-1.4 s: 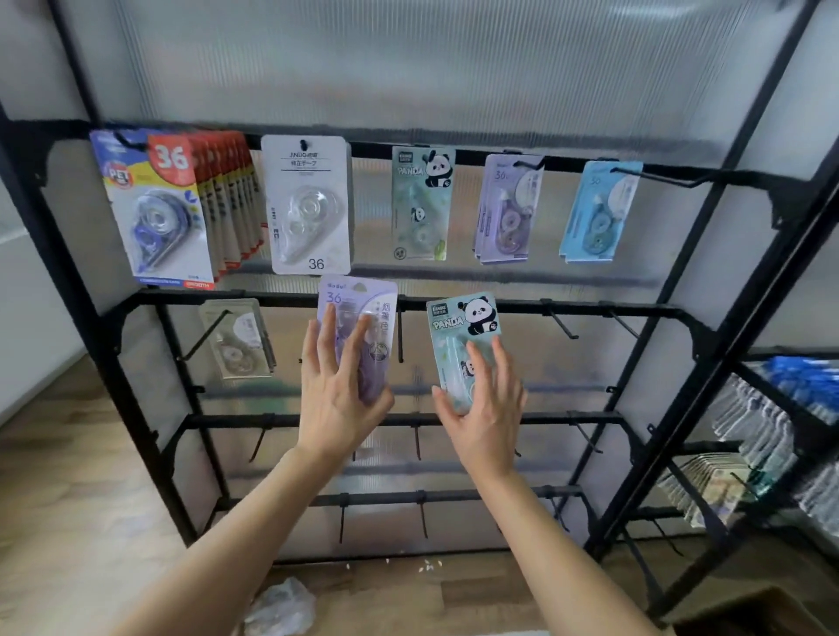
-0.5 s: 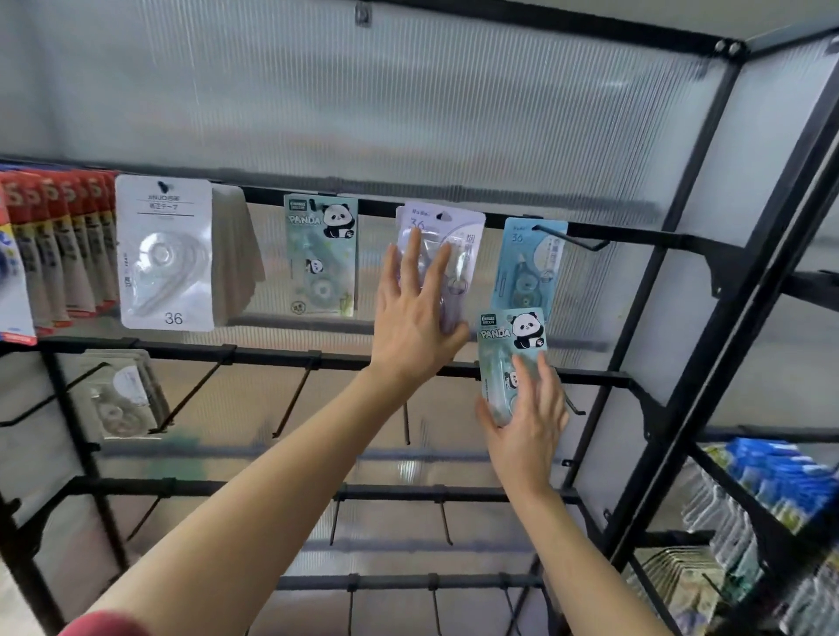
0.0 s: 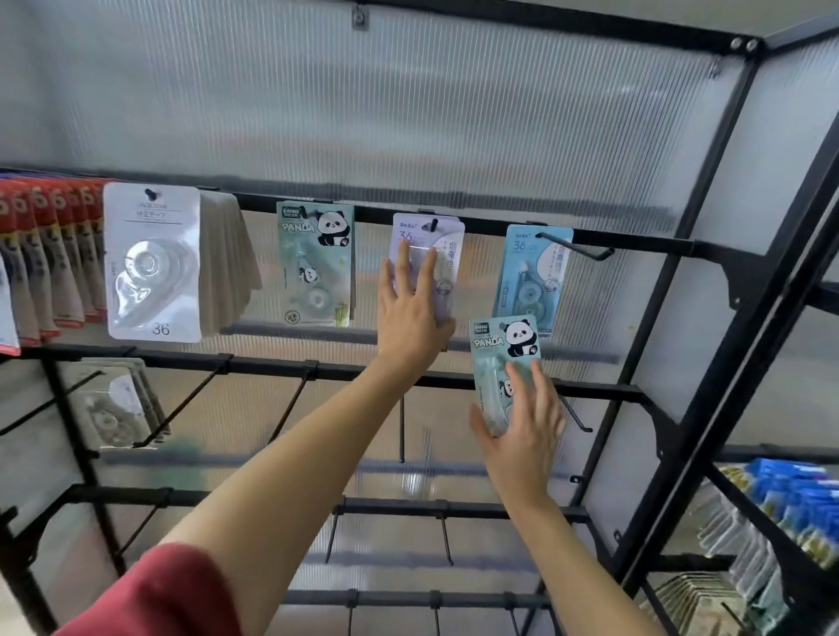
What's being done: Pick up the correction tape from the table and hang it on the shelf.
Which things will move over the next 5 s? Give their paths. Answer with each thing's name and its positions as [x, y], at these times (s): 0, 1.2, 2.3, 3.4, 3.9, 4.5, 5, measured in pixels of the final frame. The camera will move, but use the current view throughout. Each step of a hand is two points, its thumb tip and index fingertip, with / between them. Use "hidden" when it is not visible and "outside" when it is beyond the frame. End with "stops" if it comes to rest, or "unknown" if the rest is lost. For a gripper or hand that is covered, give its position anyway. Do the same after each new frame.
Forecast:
green panda correction tape pack: [507, 372] [324, 267] [322, 263] hidden hidden hidden hidden
left hand: [452, 317]/[428, 248] [305, 408]/[295, 354] [297, 403]/[298, 362] outside unknown
right hand: [471, 396]/[507, 369] [296, 313]/[333, 267] [295, 310]/[329, 248] outside unknown

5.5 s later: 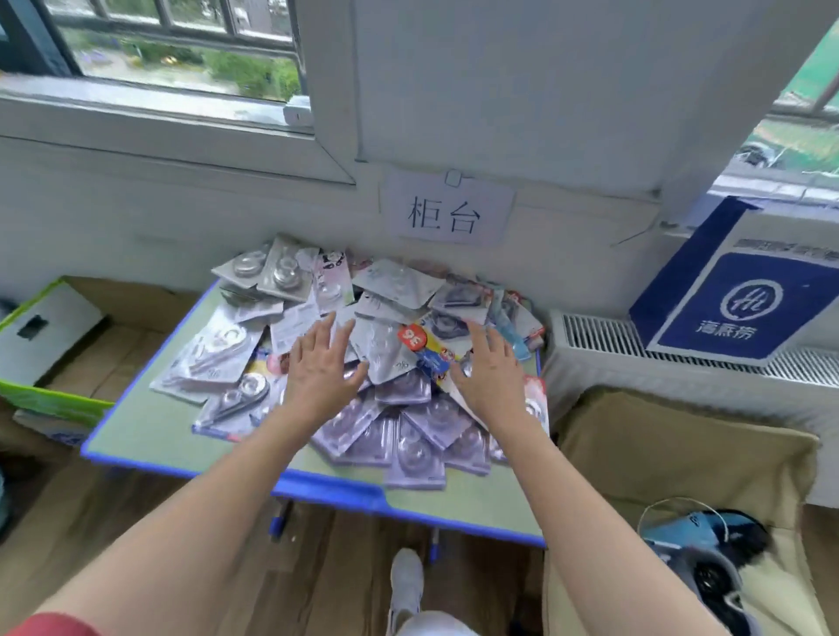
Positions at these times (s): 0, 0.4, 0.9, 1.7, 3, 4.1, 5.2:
white correction tape pack: [397, 283] [397, 283] [397, 295] [376, 293] outside hidden hidden
blue and red correction tape pack: [459, 306] [459, 306] [468, 307] [472, 298] outside hidden hidden
left hand: [365, 357]/[347, 313] [399, 296]/[382, 265] [425, 290]/[406, 265] [389, 300]/[392, 270] outside unknown
right hand: [453, 359]/[474, 319] [438, 297]/[463, 277] [434, 302]/[458, 280] [437, 306]/[466, 274] outside unknown

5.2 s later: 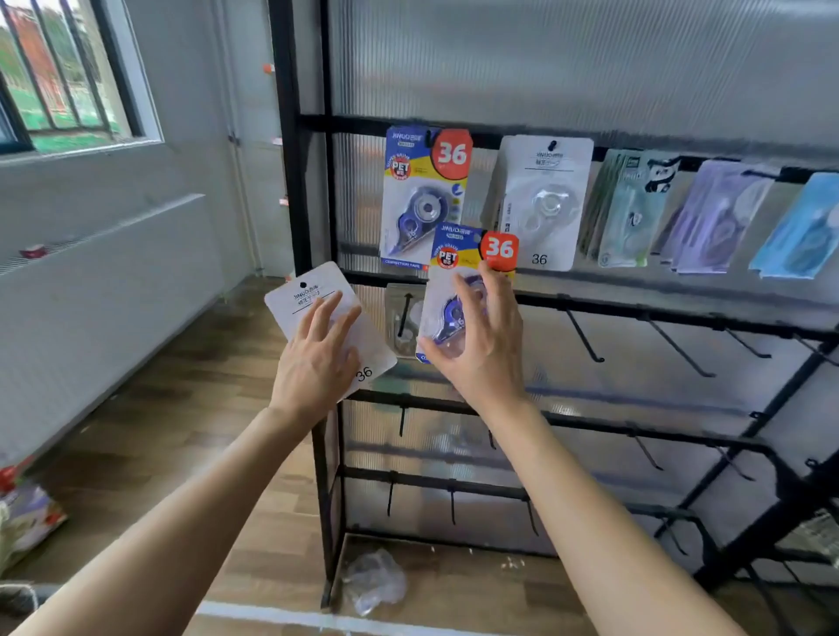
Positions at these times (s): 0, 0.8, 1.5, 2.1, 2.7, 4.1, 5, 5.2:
white correction tape pack: [330, 332] [319, 296] [308, 297] [324, 301] [440, 309] [541, 202] [515, 377] [503, 396]
blue and red correction tape pack: [467, 296] [426, 191] [425, 204] [417, 208] stops
left hand: [351, 353]/[351, 311] [343, 317]/[342, 273] [329, 320]/[329, 276] [347, 326]/[344, 279] [459, 353]/[465, 288] [454, 261]/[450, 212] [433, 372]/[432, 324] [421, 380]/[422, 332]
right hand: [421, 337]/[458, 281] [375, 237]/[412, 168] [374, 247]/[411, 181] [423, 272]/[438, 229] [477, 348]/[476, 336] [559, 245]/[563, 233] [534, 419]/[538, 409] [523, 436]/[524, 426]

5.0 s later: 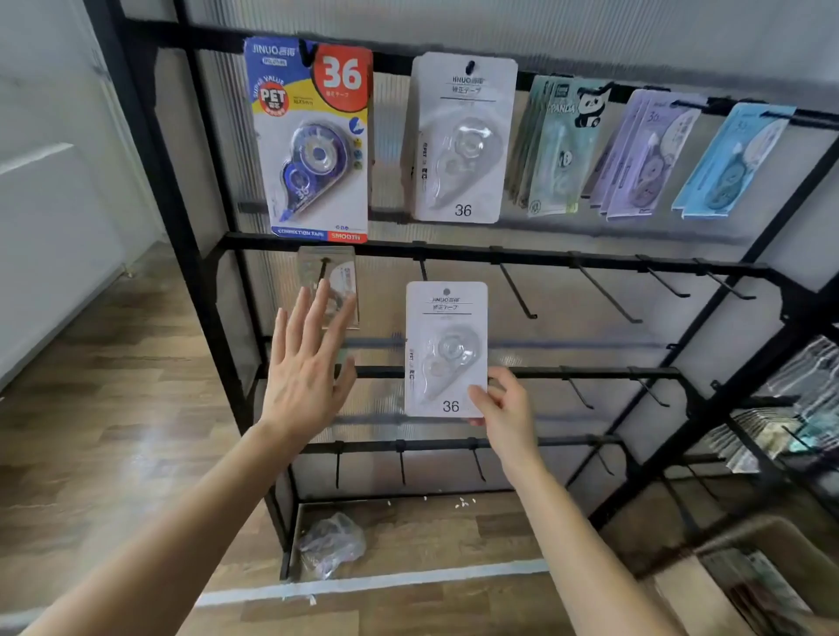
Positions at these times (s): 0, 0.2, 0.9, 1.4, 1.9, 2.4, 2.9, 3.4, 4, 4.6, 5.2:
white correction tape pack: [446, 349] [435, 369] [423, 320] [422, 295] [417, 287] stops
left hand: [352, 353]/[347, 296] [341, 362]/[337, 306] [357, 339]/[351, 288] [357, 334]/[351, 288] [348, 392]/[338, 339] [370, 536]/[342, 472] outside unknown
right hand: [470, 388]/[472, 379] [459, 405]/[460, 396] [439, 349]/[442, 349] [434, 324]/[437, 326] [426, 379]/[444, 354] [441, 516]/[441, 445] outside unknown

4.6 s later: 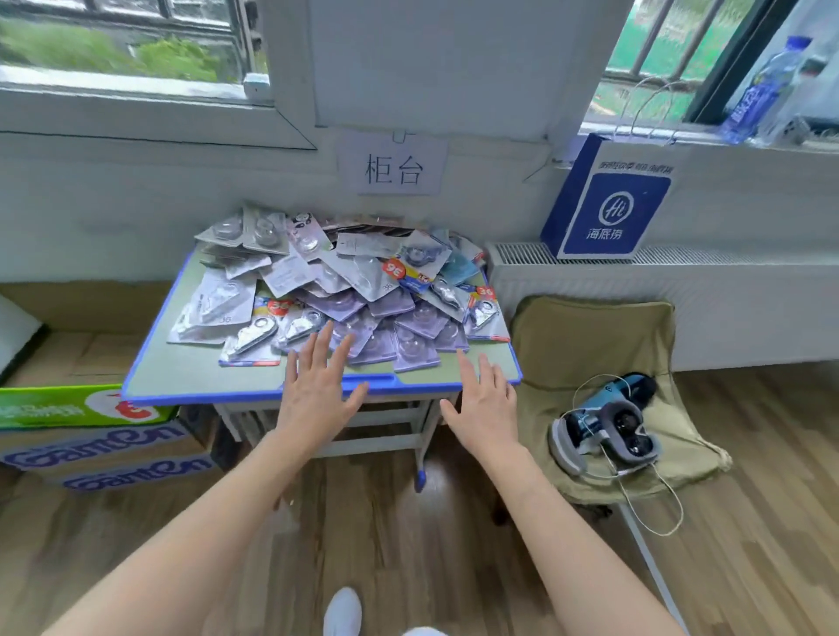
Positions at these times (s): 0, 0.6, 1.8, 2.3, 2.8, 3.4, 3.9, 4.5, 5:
blue and red correction tape pack: [482, 315] [482, 315] [483, 317] [468, 326] [492, 350] [610, 515] outside hidden hidden
blue and red correction tape pack: [417, 258] [417, 258] [411, 262] [379, 279] [338, 309] [470, 420] outside outside hidden
left hand: [364, 376]/[346, 324] [424, 290]/[411, 257] [438, 274]/[413, 248] [406, 289]/[382, 260] [366, 325]/[344, 289] [496, 448]/[484, 397] outside outside unknown
right hand: [444, 393]/[465, 345] [468, 314]/[483, 290] [468, 336]/[480, 309] [454, 328]/[466, 302] [471, 356]/[495, 330] [586, 516]/[625, 491] outside unknown

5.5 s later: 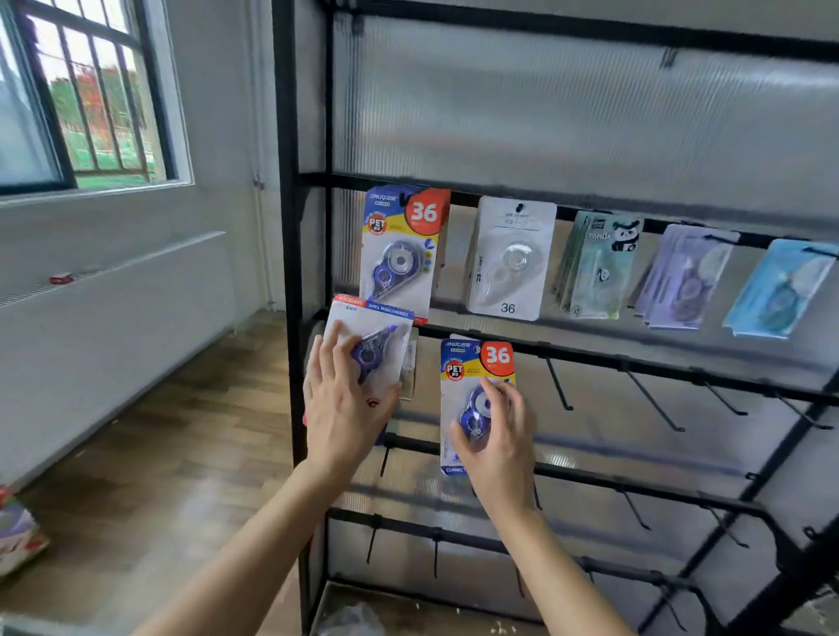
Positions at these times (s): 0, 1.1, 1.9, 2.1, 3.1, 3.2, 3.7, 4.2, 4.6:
blue and red correction tape pack: [476, 407] [410, 260] [399, 252] [404, 253] [550, 452] [567, 463] [563, 452] [548, 393] [545, 383]
blue and red correction tape pack: [358, 366] [286, 331] [280, 340] [282, 342] [403, 420] [422, 424] [452, 417] stops
left hand: [394, 387]/[359, 341] [322, 343]/[280, 299] [316, 353]/[275, 310] [315, 357]/[275, 312] [431, 448]/[409, 398] [448, 451]/[428, 402] [478, 442]/[456, 395] [476, 436]/[442, 399] [479, 437]/[448, 398]
right hand: [457, 424]/[485, 386] [388, 279]/[416, 239] [353, 287]/[401, 231] [376, 276]/[404, 232] [520, 474]/[554, 438] [538, 485]/[571, 449] [538, 474]/[564, 439] [532, 413]/[548, 381] [541, 425]/[550, 380]

